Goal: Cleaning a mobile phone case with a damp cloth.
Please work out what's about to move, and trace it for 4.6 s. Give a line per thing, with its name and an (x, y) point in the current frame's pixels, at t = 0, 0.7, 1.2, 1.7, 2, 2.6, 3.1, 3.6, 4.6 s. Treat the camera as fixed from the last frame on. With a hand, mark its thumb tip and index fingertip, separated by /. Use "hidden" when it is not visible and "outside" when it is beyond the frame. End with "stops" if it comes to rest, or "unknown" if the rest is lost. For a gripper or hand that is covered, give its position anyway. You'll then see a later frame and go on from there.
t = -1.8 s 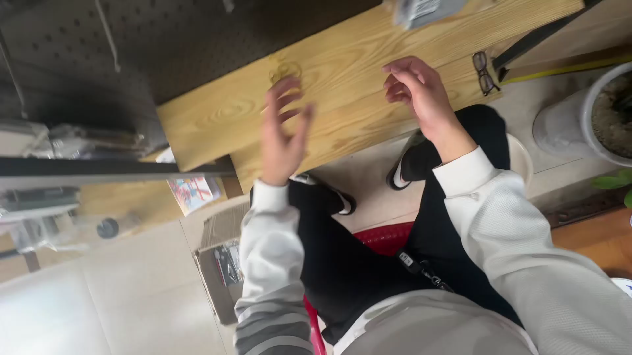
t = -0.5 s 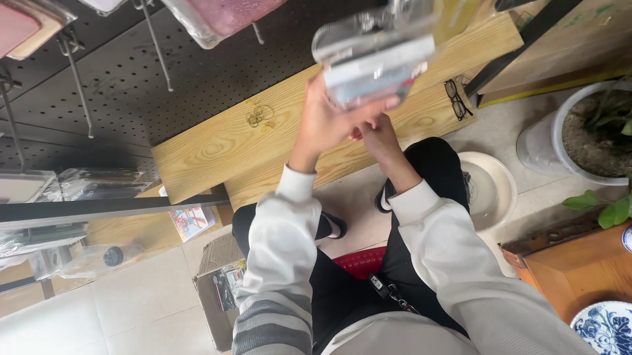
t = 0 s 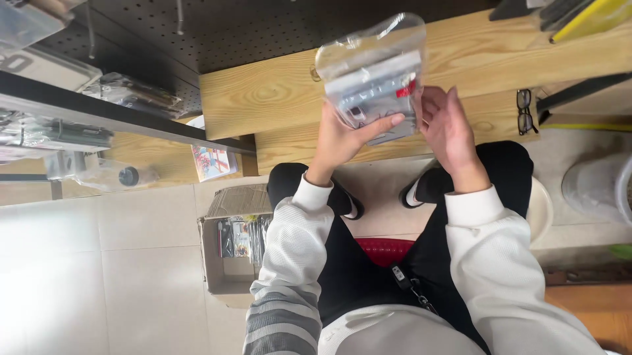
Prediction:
stack of packaged phone cases: (375, 87) (396, 83) (412, 61) stops
grey cloth: hidden hidden hidden (483, 201) (481, 195) (448, 211) (464, 212) (488, 213) (495, 209)
left hand: (410, 125)/(389, 88) (382, 110)/(364, 90) (383, 118)/(364, 89) (548, 234)/(565, 224) (565, 215)/(566, 209) (567, 216)/(565, 214) (564, 216)/(562, 215) (568, 214)/(565, 213) (572, 215)/(570, 215)
right hand: (458, 90)/(420, 93) (398, 104)/(405, 108) (440, 105)/(453, 89) (465, 218)/(469, 220) (459, 213)/(472, 205) (442, 210)/(452, 213) (454, 212)/(470, 209) (487, 200)/(483, 220) (498, 197)/(485, 203)

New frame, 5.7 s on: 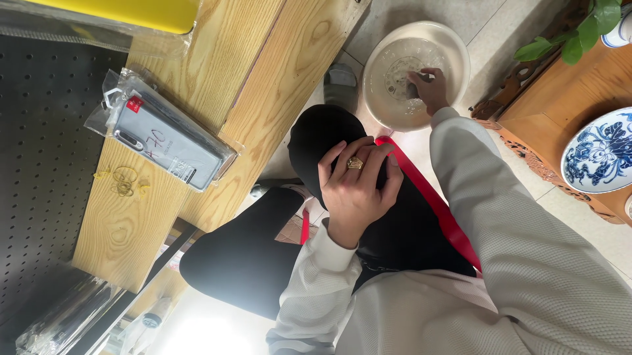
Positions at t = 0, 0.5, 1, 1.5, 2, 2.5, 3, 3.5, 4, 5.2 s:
grey cloth: (417, 85) (414, 85) (425, 76) (413, 86) (437, 82) (461, 79) (464, 55) (464, 63) (466, 71) (463, 73)
left hand: (388, 158)/(388, 147) (388, 153)/(391, 152) (386, 157)/(387, 147) (388, 136)/(377, 122) (420, 73)/(415, 67) (442, 98)/(450, 65) (434, 73)/(433, 56) (437, 70)/(445, 49) (433, 78)/(455, 54) (456, 51)/(449, 72)
right hand: (409, 75)/(421, 70) (404, 83)/(400, 79) (418, 60)/(412, 83) (425, 57)/(405, 73) (448, 68)/(448, 50) (509, 44)/(460, 63) (483, 54)/(492, 41) (468, 75)/(476, 54) (473, 72)/(486, 47) (464, 74)/(481, 28)

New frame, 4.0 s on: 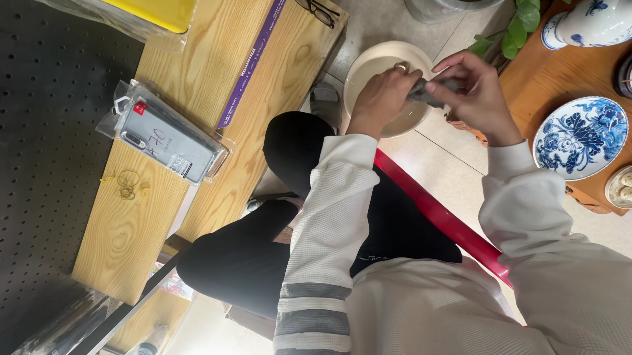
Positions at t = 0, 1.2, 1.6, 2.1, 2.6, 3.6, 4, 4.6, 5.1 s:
left hand: (402, 100)/(416, 78) (417, 76)/(415, 94) (413, 76)/(406, 102) (437, 93)/(438, 87) (422, 74)/(413, 80) (416, 68)/(407, 89) (430, 81)/(428, 81) (419, 75)/(413, 90) (416, 67)/(412, 90)
right hand: (430, 90)/(437, 70) (426, 94)/(432, 55) (416, 114)/(415, 61) (428, 127)/(436, 129) (416, 84)/(425, 62) (424, 108)/(419, 49) (429, 116)/(448, 112) (420, 77)/(423, 64) (419, 71)/(421, 54)

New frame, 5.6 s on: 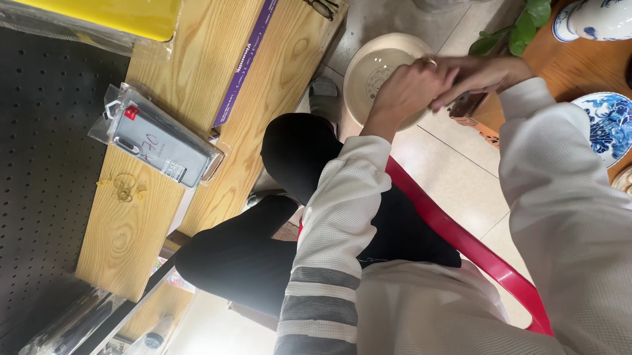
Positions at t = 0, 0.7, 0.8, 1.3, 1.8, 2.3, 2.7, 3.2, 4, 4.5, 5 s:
grey cloth: hidden hidden hidden hidden (453, 76) hidden hidden hidden hidden hidden (438, 90)
left hand: (448, 71)/(429, 67) (429, 64)/(420, 71) (424, 69)/(414, 87) (416, 69)/(410, 87) (435, 58)/(424, 66) (432, 64)/(412, 84) (421, 65)/(413, 84) (414, 77)/(416, 89) (430, 80)/(429, 90) (425, 74)/(420, 90) (430, 88)/(418, 89)
right hand: (442, 108)/(425, 87) (425, 76)/(426, 66) (419, 70)/(428, 62) (419, 75)/(423, 56) (444, 104)/(411, 54) (420, 95)/(420, 86) (412, 75)/(420, 62) (415, 73)/(419, 70) (426, 106)/(426, 103) (425, 73)/(429, 67) (423, 119)/(413, 83)

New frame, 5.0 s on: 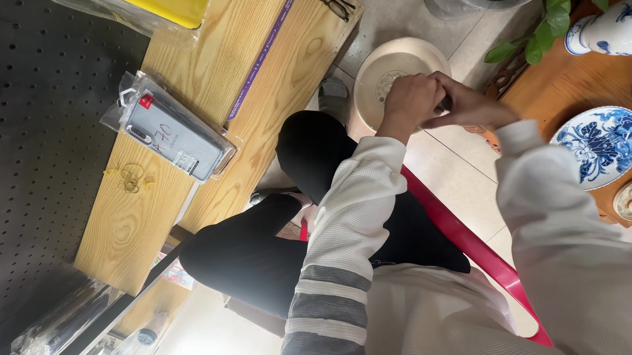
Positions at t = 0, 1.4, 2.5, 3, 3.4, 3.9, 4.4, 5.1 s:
grey cloth: (444, 102) hidden hidden hidden hidden hidden (275, 90) (210, 218)
left hand: (436, 99)/(425, 100) (428, 78)/(425, 92) (435, 75)/(423, 89) (424, 71)/(421, 91) (426, 74)/(420, 89) (407, 80)/(397, 59) (221, 213)/(220, 204) (224, 219)/(214, 216)
right hand: (430, 130)/(422, 94) (428, 78)/(433, 69) (421, 88)/(427, 66) (427, 66)/(432, 67) (428, 66)/(431, 64) (417, 86)/(422, 73) (280, 121)/(274, 95) (182, 219)/(177, 214)

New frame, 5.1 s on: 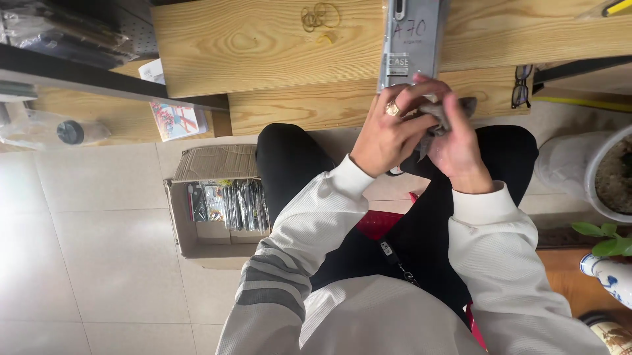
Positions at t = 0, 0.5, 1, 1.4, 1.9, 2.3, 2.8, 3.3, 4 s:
grey cloth: (439, 118) (593, 131) (532, 184) (528, 186) (532, 177) (563, 190) (619, 212) (593, 238) hidden
left hand: (426, 128)/(437, 119) (415, 118)/(422, 93) (424, 119)/(436, 97) (426, 118)/(437, 98) (479, 143)/(496, 128) outside outside/(599, 202) (616, 232)/(625, 213) (603, 211)/(601, 203)
right hand: (452, 95)/(415, 79) (575, 121)/(607, 106) (527, 168)/(518, 188) (527, 176)/(519, 188) (567, 162)/(528, 165) (627, 195)/(612, 180) outside (614, 244)/(574, 214) (572, 218)/(609, 191)

